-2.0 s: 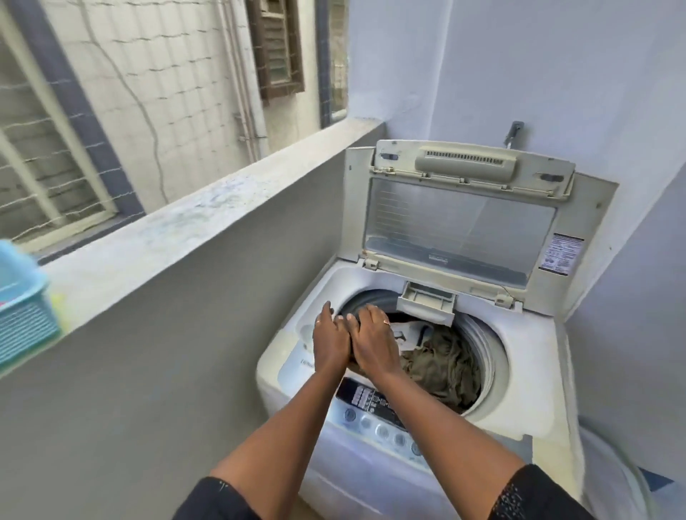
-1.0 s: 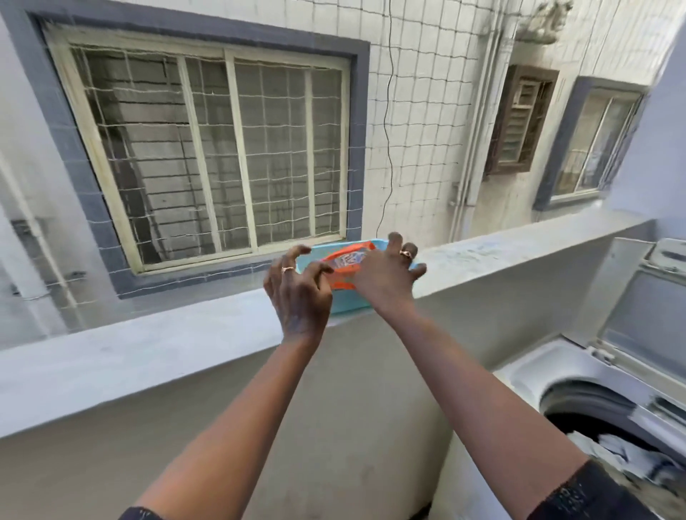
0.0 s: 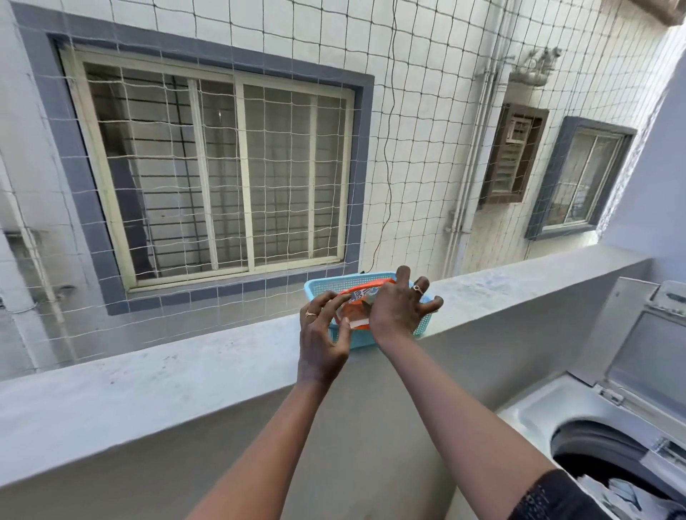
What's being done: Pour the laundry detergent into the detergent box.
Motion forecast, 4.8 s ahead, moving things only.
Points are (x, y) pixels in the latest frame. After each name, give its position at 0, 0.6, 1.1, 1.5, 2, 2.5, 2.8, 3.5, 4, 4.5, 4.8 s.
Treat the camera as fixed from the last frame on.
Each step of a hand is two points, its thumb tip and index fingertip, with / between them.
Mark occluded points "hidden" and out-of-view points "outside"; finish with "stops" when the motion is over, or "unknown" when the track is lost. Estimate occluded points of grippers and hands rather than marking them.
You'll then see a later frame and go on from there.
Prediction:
mint green plastic scoop: hidden hidden hidden (384, 301) (417, 307) (531, 343) (607, 384) outside outside outside outside
orange detergent packet: (358, 301) (353, 297) (361, 300) (366, 299) (376, 295) (364, 300) stops
left hand: (342, 320)/(346, 296) (344, 320)/(346, 295) (345, 320)/(347, 293) (346, 317)/(349, 296) (377, 317)/(377, 290) (488, 361)/(483, 329) (546, 394)/(538, 365) (670, 463)/(624, 427) outside/(647, 445) stops
right hand: (392, 303)/(383, 297) (367, 295)/(378, 289) (379, 297)/(391, 293) (384, 293)/(397, 296) (434, 302)/(445, 309) (544, 346)/(561, 356) (620, 388)/(637, 395) outside outside outside outside

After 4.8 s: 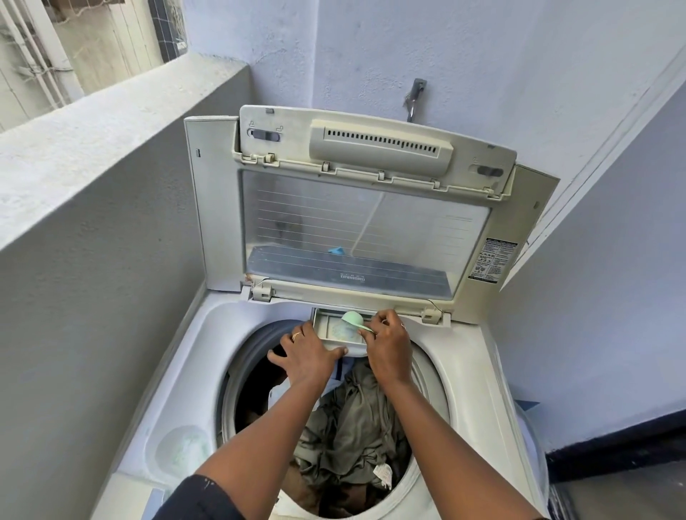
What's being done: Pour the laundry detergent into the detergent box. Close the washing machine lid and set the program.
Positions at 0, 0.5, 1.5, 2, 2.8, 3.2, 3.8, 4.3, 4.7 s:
left hand: (346, 343)/(309, 324) (318, 349)/(284, 329) unknown

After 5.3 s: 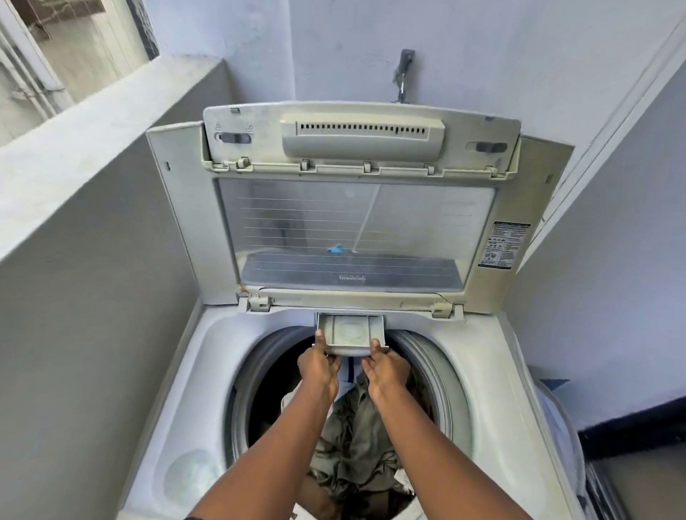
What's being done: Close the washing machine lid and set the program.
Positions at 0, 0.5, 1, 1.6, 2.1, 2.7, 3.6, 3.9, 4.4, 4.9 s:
washing machine lid with window: (356, 214) (356, 214) (356, 214) (356, 214) (352, 216) (355, 220) (354, 331) (354, 408) stops
left hand: (322, 330)/(329, 344) (320, 311)/(330, 321) (325, 320)/(327, 320) (317, 311)/(327, 324) (339, 118)/(341, 104) (346, 106)/(339, 108) (323, 378)/(332, 355) outside/(325, 486) outside/(324, 501) outside/(316, 514)
right hand: (366, 346)/(369, 346) (366, 323)/(374, 328) (368, 322)/(381, 325) (361, 321)/(368, 342) (402, 161)/(399, 181) (380, 94)/(390, 104) (363, 386)/(396, 368) outside outside/(382, 518) outside/(376, 499)

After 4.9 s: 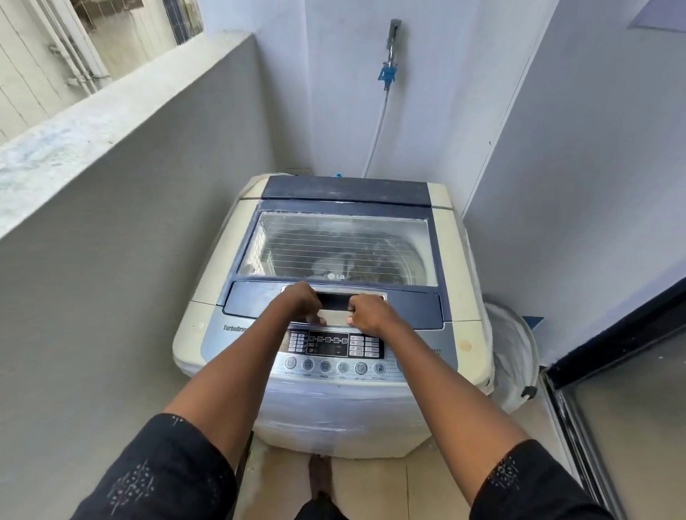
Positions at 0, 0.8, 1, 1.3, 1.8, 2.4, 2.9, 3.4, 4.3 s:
left hand: (322, 323)/(312, 316) (325, 315)/(314, 307) (324, 314)/(317, 305) (324, 313)/(318, 304) (321, 313)/(316, 303) (316, 376)/(326, 354) (324, 384)/(332, 360) (323, 388)/(329, 359) (319, 388)/(331, 362)
right hand: (350, 316)/(351, 310) (414, 341)/(415, 325) (415, 348)/(420, 332) (424, 343)/(424, 328) (427, 348)/(436, 339) (418, 362)/(418, 358) (356, 386)/(363, 364) (402, 374)/(409, 360) (410, 359)/(408, 369)

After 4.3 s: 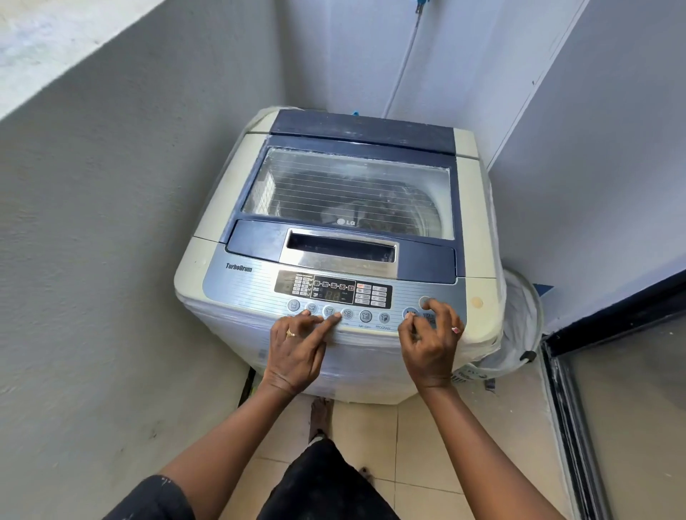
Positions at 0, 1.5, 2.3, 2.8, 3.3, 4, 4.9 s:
left hand: (322, 333)/(336, 308) (316, 241)/(344, 249) (321, 251)/(343, 251) stops
right hand: (418, 311)/(414, 321) (359, 250)/(339, 260) stops

